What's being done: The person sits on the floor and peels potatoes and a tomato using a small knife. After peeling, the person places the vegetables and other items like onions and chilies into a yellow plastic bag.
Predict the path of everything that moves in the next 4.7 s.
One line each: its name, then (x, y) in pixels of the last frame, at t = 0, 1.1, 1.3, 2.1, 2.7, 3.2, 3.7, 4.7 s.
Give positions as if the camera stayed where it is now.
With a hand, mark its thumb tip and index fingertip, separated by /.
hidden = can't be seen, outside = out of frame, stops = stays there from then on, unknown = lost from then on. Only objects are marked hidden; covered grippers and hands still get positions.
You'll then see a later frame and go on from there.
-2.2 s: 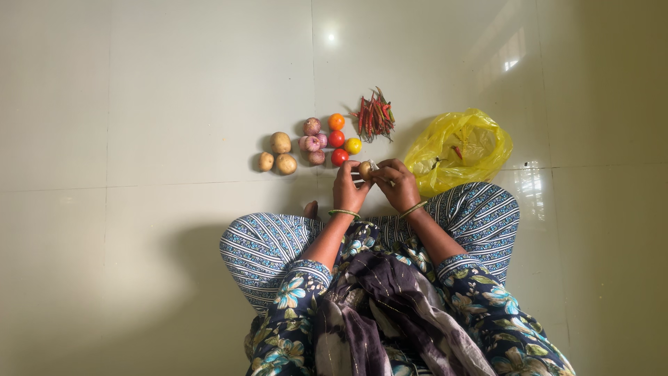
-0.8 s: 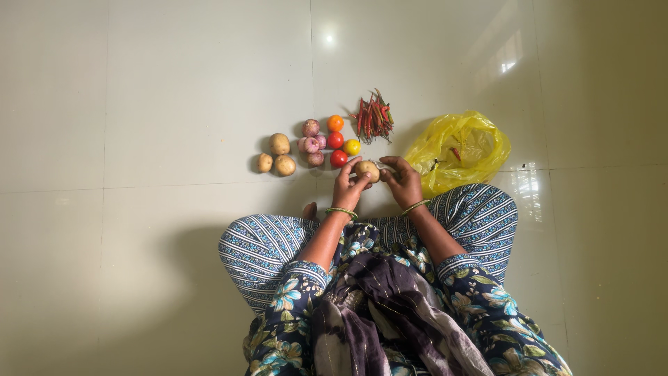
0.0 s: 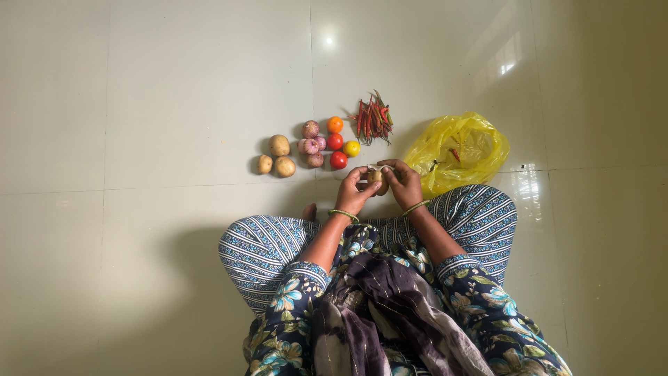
small grayish-white cloth: (381, 169) (377, 168) (379, 166) (383, 172) (380, 169) (387, 168) (382, 168) (369, 160)
left hand: (379, 183)/(372, 168) (368, 173)/(362, 159) (376, 179)/(370, 165) (377, 177)/(366, 160) (379, 183)/(370, 169) (379, 180)/(370, 162) (377, 177)/(365, 156) (374, 181)/(364, 162)
right hand: (385, 169)/(381, 164) (381, 173)/(379, 165) (384, 173)/(382, 165) (379, 178)/(377, 165) (387, 177)/(380, 165) (386, 173)/(380, 165) (382, 173)/(378, 164) (369, 181)/(365, 160)

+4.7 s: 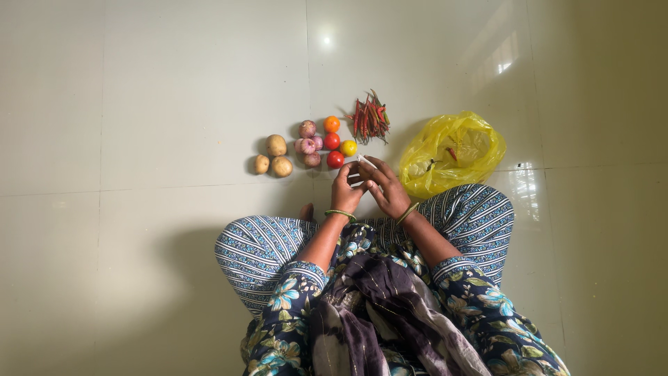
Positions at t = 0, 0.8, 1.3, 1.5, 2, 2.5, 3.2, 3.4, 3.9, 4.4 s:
right hand: (366, 182)/(362, 162) (380, 171)/(370, 159) (366, 183)/(368, 156) (362, 189)/(365, 158) (373, 174)/(370, 158) (385, 165)/(374, 156) (364, 186)/(362, 160) (363, 186)/(362, 159) (388, 164)/(375, 156) (385, 166)/(375, 155)

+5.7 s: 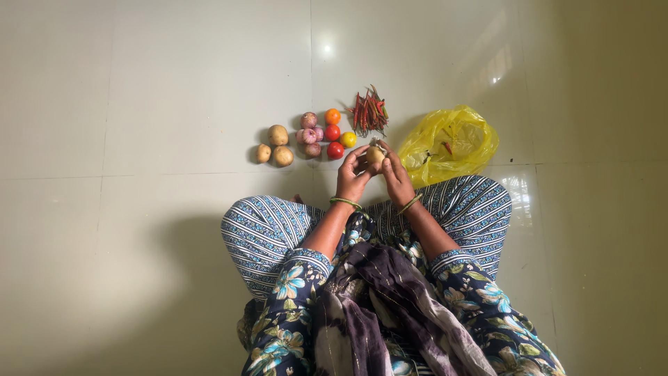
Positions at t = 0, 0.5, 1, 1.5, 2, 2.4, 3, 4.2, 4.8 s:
oval potato: (375, 157) (357, 151) (383, 160) (365, 148) (387, 165) (372, 157) (311, 107) (271, 118) (265, 116)
small grayish-white cloth: (378, 145) (367, 144) (384, 145) (376, 153) (387, 152) (383, 175) (385, 173) (388, 172) (418, 155)
left hand: (378, 166)/(369, 146) (361, 161)/(354, 140) (382, 169)/(379, 147) (371, 155)/(361, 139) (388, 174)/(384, 155) (380, 165)/(369, 142) (320, 118)/(306, 95) (276, 124)/(266, 111) (276, 130)/(256, 108)
right hand: (384, 160)/(381, 143) (361, 177)/(369, 146) (390, 162)/(388, 143) (376, 175)/(380, 149) (394, 166)/(389, 149) (399, 164)/(380, 157) (402, 161)/(383, 161) (390, 175)/(388, 172) (408, 160)/(408, 154)

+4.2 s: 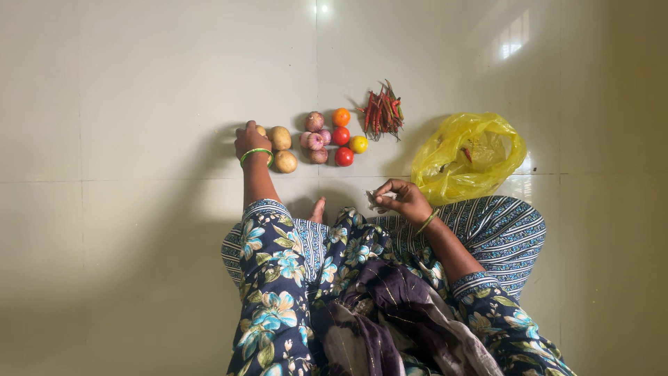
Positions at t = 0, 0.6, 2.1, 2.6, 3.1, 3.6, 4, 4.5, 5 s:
oval potato: (259, 132) (252, 129) (241, 148) stops
small grayish-white cloth: (378, 201) (409, 185) hidden hidden hidden hidden (366, 197) stops
bunch of red chilies: (382, 113) (382, 113) (382, 113) (382, 113) (382, 113) (382, 113) (382, 113) (360, 119) (351, 119)
yellow plastic bag: (468, 157) (468, 157) (439, 158) stops
left hand: (265, 138)/(254, 123) (264, 144)/(243, 120) (342, 174)/(340, 156) (338, 169)/(335, 152) (314, 148)/(310, 138) (315, 150)/(311, 138) (315, 149)/(311, 136) (324, 152)/(320, 138) (331, 161)/(328, 148)
right hand: (378, 200)/(377, 196) (398, 185)/(398, 179) (424, 192)/(412, 177) (431, 173)/(432, 164) (415, 170)/(417, 163) (376, 202)/(368, 177) (372, 183)/(369, 158) (353, 139)/(373, 107) (344, 141)/(363, 107)

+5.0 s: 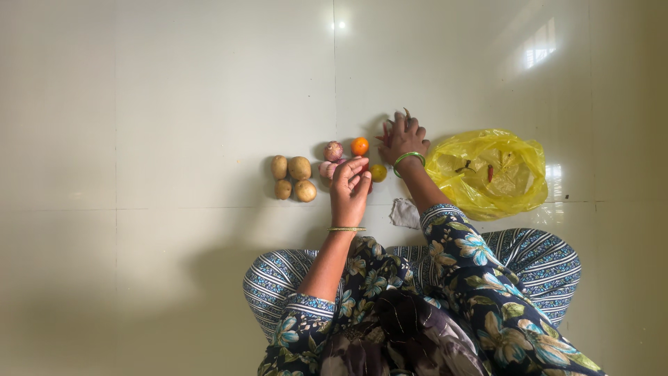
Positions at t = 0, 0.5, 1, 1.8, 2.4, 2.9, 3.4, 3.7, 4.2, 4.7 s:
bunch of red chilies: (388, 132) (390, 136) (396, 132) (496, 172) (504, 156) stops
yellow plastic bag: (487, 172) (487, 172) (487, 172) (487, 172) (493, 152) stops
left hand: (368, 174)/(365, 160) (369, 173)/(364, 160) (369, 170)/(364, 157) (365, 170)/(360, 158) (366, 173)/(360, 161) (365, 171)/(359, 160) (344, 161)/(338, 149) (338, 160)/(330, 147) (352, 167)/(344, 151) (359, 168)/(362, 150)
right hand: (380, 150)/(398, 115) (388, 143)/(391, 135) (389, 140)/(391, 124) (490, 179)/(483, 164) (489, 145)/(512, 119) (460, 175)/(469, 166) (459, 169)/(466, 158) (451, 170)/(468, 170) (426, 168)/(433, 145) (359, 201)/(353, 173)

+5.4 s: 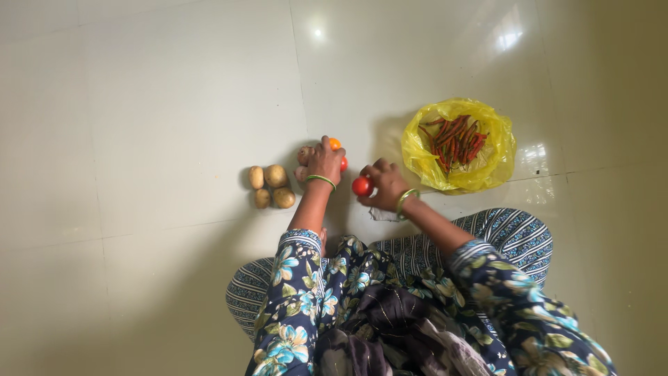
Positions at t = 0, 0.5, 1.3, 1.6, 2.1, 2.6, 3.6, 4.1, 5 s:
yellow plastic bag: (458, 145) (458, 145) (460, 146) (459, 143) (459, 143) (457, 142) (466, 140) (475, 142) (477, 137)
orange tomato: (334, 144) (442, 136) (456, 143) stops
red tomato: (343, 163) (430, 139) (440, 128) stops
red tomato: (361, 186) (466, 126) stops
bunch of red onions: (305, 165) (305, 165) (305, 165) (307, 165) (311, 165) (310, 164) (493, 131) (503, 129) (503, 129)
left hand: (336, 170)/(341, 155) (452, 147)/(444, 131) (396, 144)/(395, 125) (332, 167)/(320, 141) (324, 183)/(317, 161) (320, 174)/(313, 159) (492, 124)/(482, 115) (467, 132)/(470, 119) (308, 170)/(280, 148)
right hand: (364, 202)/(365, 176) (456, 132)/(468, 121) (473, 131)/(490, 121) (459, 136)/(479, 120) (452, 137)/(461, 123) (420, 153)/(424, 138) (507, 148)/(512, 123) (522, 144)/(529, 115) (525, 134)/(533, 113)

